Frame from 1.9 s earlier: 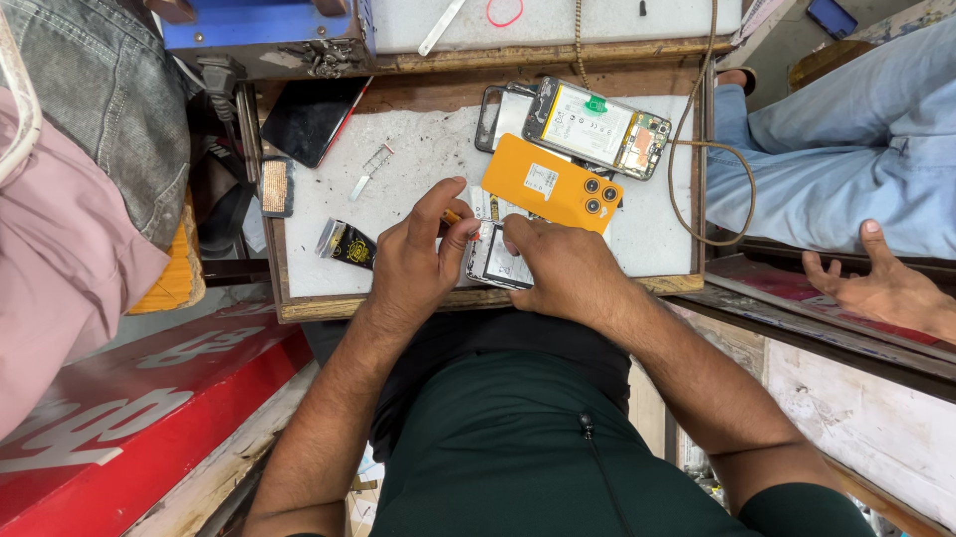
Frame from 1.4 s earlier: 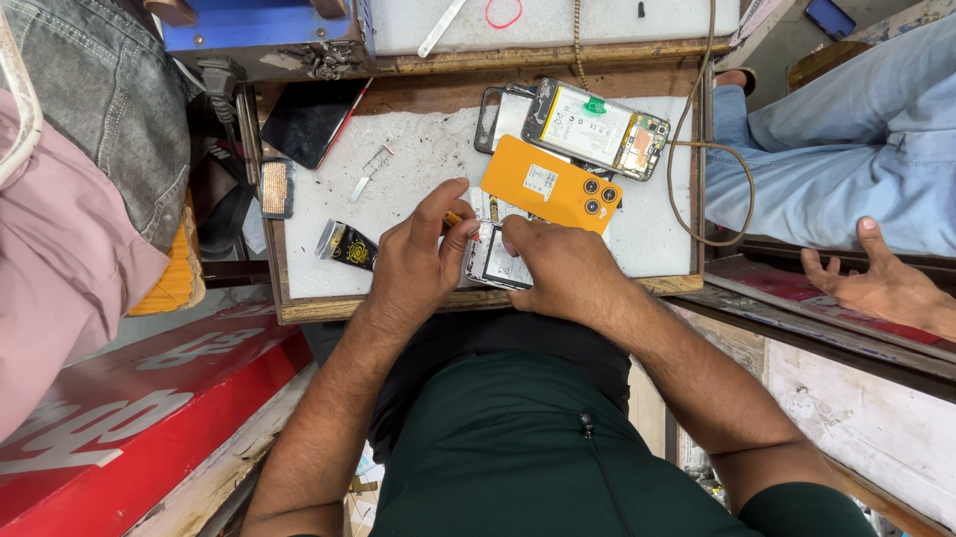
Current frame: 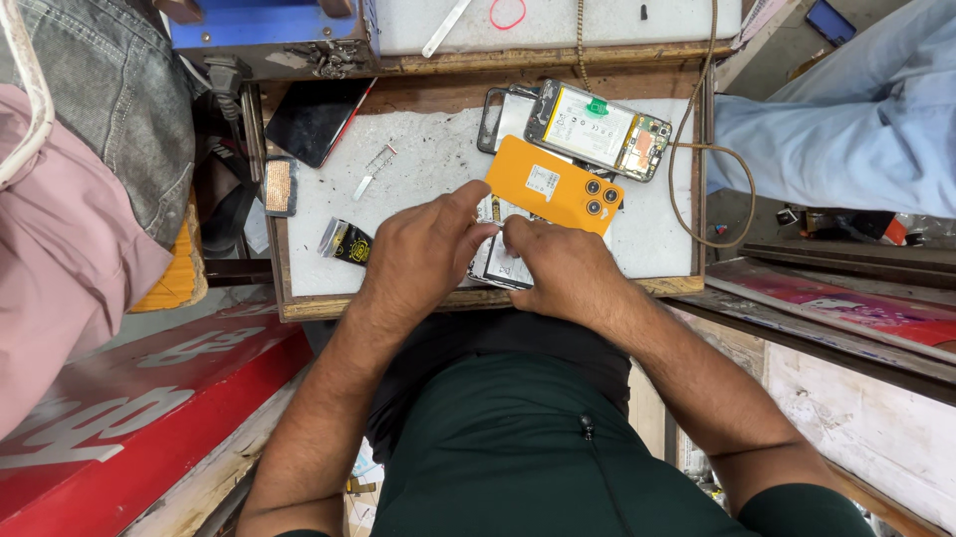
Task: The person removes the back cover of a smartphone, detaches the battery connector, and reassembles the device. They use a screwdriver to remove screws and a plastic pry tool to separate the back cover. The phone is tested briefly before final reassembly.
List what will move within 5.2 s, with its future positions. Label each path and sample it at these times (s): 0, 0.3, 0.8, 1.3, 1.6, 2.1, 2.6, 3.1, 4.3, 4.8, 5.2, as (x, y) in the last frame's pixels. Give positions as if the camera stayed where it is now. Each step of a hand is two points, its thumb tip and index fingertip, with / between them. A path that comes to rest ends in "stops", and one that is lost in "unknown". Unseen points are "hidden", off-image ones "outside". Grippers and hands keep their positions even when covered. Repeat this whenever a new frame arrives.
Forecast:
gold precision screwdriver: hidden hidden (470, 194) (500, 247) (482, 219) (424, 203) (447, 198) (473, 198) hidden hidden hidden
left hand: (491, 229)/(482, 183) (486, 220)/(471, 164) (458, 222)/(461, 182) (476, 244)/(477, 233) (463, 232)/(460, 213) (427, 219)/(419, 210) (462, 204)/(435, 153) (489, 199)/(471, 154) (503, 215)/(518, 163) (500, 202)/(501, 142) (503, 192)/(491, 141)

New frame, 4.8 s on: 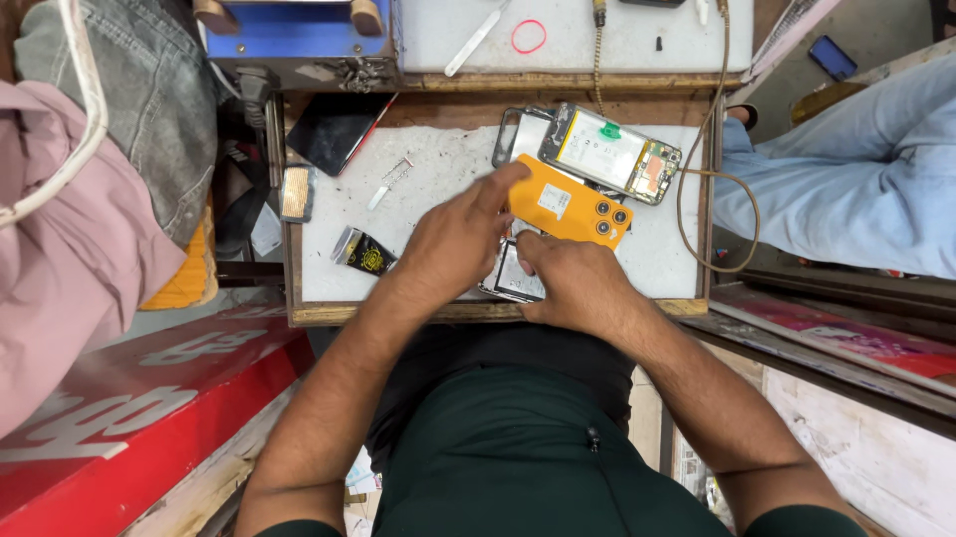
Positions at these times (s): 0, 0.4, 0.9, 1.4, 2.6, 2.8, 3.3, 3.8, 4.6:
gold precision screwdriver: hidden hidden hidden (504, 218) (420, 185) (466, 204) (499, 205) (541, 240) (433, 215)
opened smartphone with white frame and pink edge: (520, 276) (519, 277) (519, 275) (520, 274) (535, 294) (577, 306) (601, 306) (580, 313) (535, 286)
left hand: (512, 220)/(517, 163) (516, 211)/(507, 161) (514, 214)/(505, 162) (512, 213)/(501, 156) (435, 194)/(421, 179) (482, 209)/(471, 194) (513, 214)/(505, 198) (530, 253)/(528, 236) (430, 233)/(432, 206)
right hand: (530, 305)/(534, 266) (531, 306)/(534, 267) (529, 307)/(533, 268) (528, 306)/(535, 267) (543, 330)/(531, 268) (588, 346)/(568, 274) (604, 349)/(599, 286) (593, 356)/(567, 283) (543, 321)/(541, 276)

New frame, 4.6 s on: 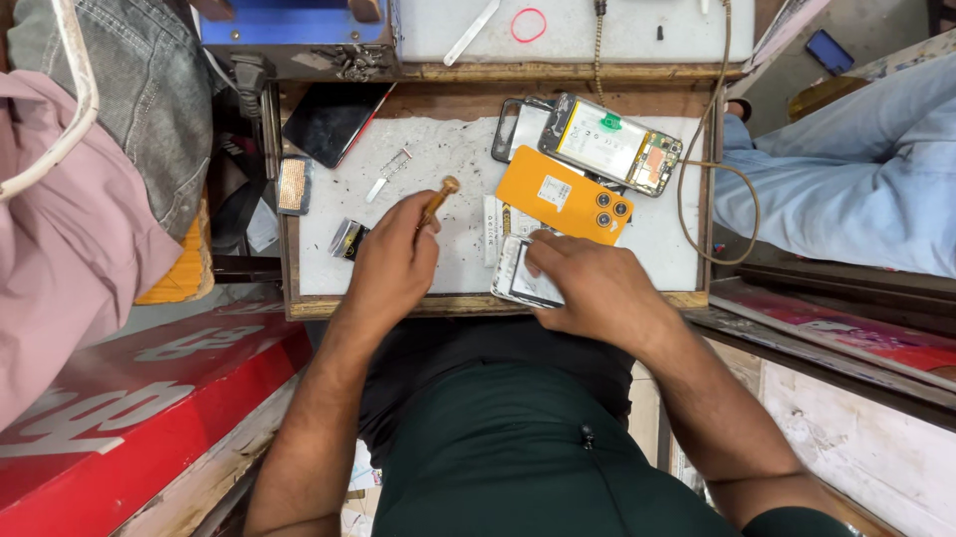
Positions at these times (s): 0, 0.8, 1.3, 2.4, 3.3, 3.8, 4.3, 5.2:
gold precision screwdriver: (432, 207) (460, 239) hidden (473, 231) (450, 217) (438, 208) (432, 200) (447, 217)
opened smartphone with white frame and pink edge: (535, 279) (517, 270) stops
left hand: (429, 226)/(431, 199) (477, 247)/(457, 207) (494, 254)/(480, 215) (490, 242)/(473, 195) (489, 237)/(476, 192) (458, 221)/(407, 149) (445, 205)/(430, 195) (468, 229)/(443, 196)
right hand: (543, 314)/(541, 268) (527, 306)/(519, 249) (528, 300)/(522, 256) (524, 304)/(521, 250) (527, 299)/(520, 247) (525, 300)/(524, 251) stops

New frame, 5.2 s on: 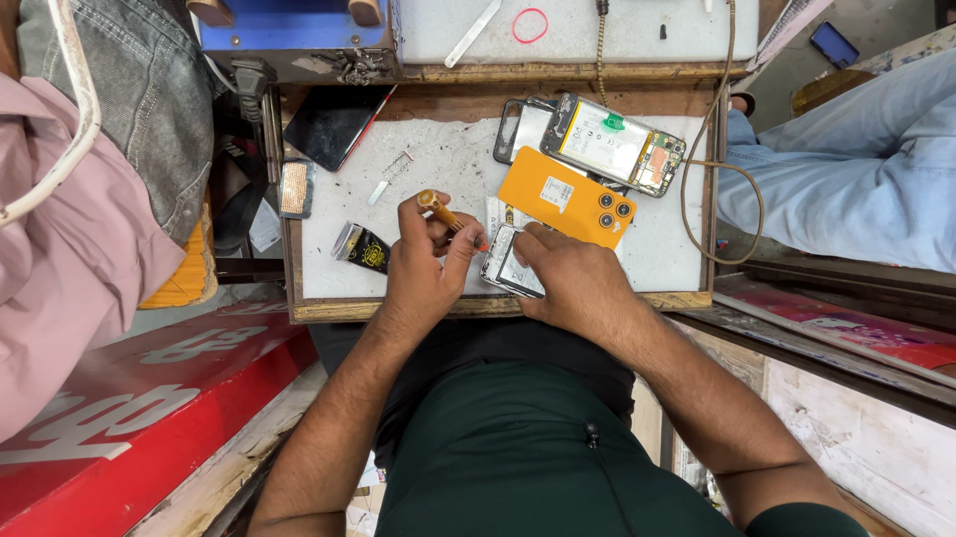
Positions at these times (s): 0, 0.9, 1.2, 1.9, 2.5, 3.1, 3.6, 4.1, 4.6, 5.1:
gold precision screwdriver: (450, 219) (475, 238) hidden hidden hidden hidden hidden (393, 195) (400, 169) (400, 198)
opened smartphone with white frame and pink edge: (520, 268) (521, 269) (520, 272) (520, 274) (523, 272) (523, 272) (524, 271) (536, 278) (538, 287) (528, 281)
left hand: (470, 231)/(445, 198) (487, 251)/(462, 204) (496, 257)/(487, 218) (512, 262)/(502, 221) (505, 254)/(505, 218) (504, 249)/(491, 216) (501, 255)/(498, 203) (401, 197)/(342, 128) (421, 200)/(416, 163) (505, 283)/(477, 251)
right hand: (531, 301)/(528, 256) (530, 299)/(529, 256) (529, 299)/(528, 256) (529, 300)/(525, 247) (528, 300)/(521, 248) (528, 295)/(525, 253) (529, 300)/(523, 252) (540, 312)/(547, 267) (538, 325)/(547, 279) (542, 318)/(528, 262)

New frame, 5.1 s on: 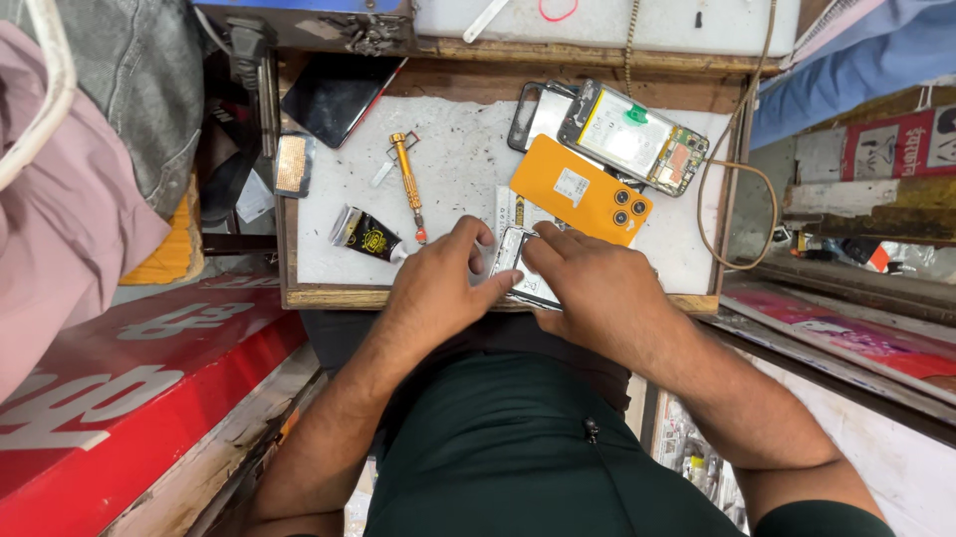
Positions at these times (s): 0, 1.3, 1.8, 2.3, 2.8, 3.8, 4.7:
opened smartphone with white frame and pink edge: (535, 276) (510, 252) (504, 243) (504, 242) (505, 247) (512, 256) (526, 246)
left hand: (510, 277)/(482, 242) (533, 300)/(492, 199) (528, 278)/(460, 193) (519, 271)/(453, 202) (512, 269)/(455, 205) (500, 276)/(473, 212) (510, 276)/(500, 203)
right hand: (547, 315)/(537, 257) (503, 279)/(501, 207) (547, 258)/(535, 226) (563, 261)/(551, 242) (570, 267)/(561, 249) (573, 273)/(561, 254) (579, 236)/(551, 204)

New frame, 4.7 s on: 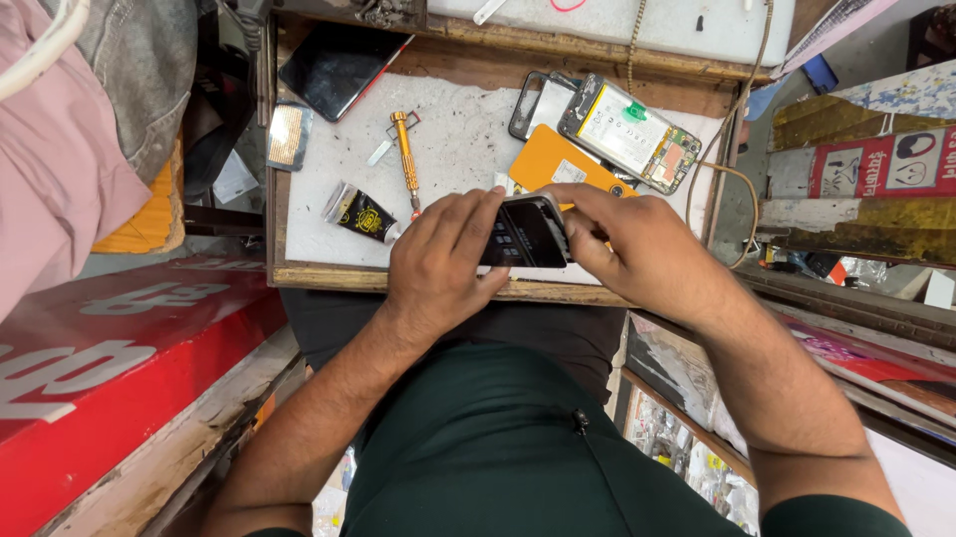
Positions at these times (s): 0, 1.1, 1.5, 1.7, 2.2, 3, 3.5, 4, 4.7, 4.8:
opened smartphone with white frame and pink edge: (521, 234) (513, 215) (514, 221) (511, 223) (512, 224) (469, 185) (502, 187) (574, 206) (569, 207) (571, 198)
left hand: (502, 265)/(499, 189) (527, 250)/(482, 158) (515, 247)/(478, 166) (518, 252)/(479, 169) (528, 263)/(477, 171) (528, 228)/(438, 138) (553, 226)/(474, 140) (515, 283)/(502, 171) (547, 282)/(522, 188) (552, 273)/(521, 183)
right hand: (574, 227)/(549, 193) (578, 223)/(558, 194) (579, 235)/(557, 207) (574, 236)/(553, 206) (573, 223)/(553, 194) (539, 262)/(502, 268) (612, 222)/(566, 153) (667, 200)/(628, 138) (643, 178)/(630, 102) (621, 201)/(625, 119)

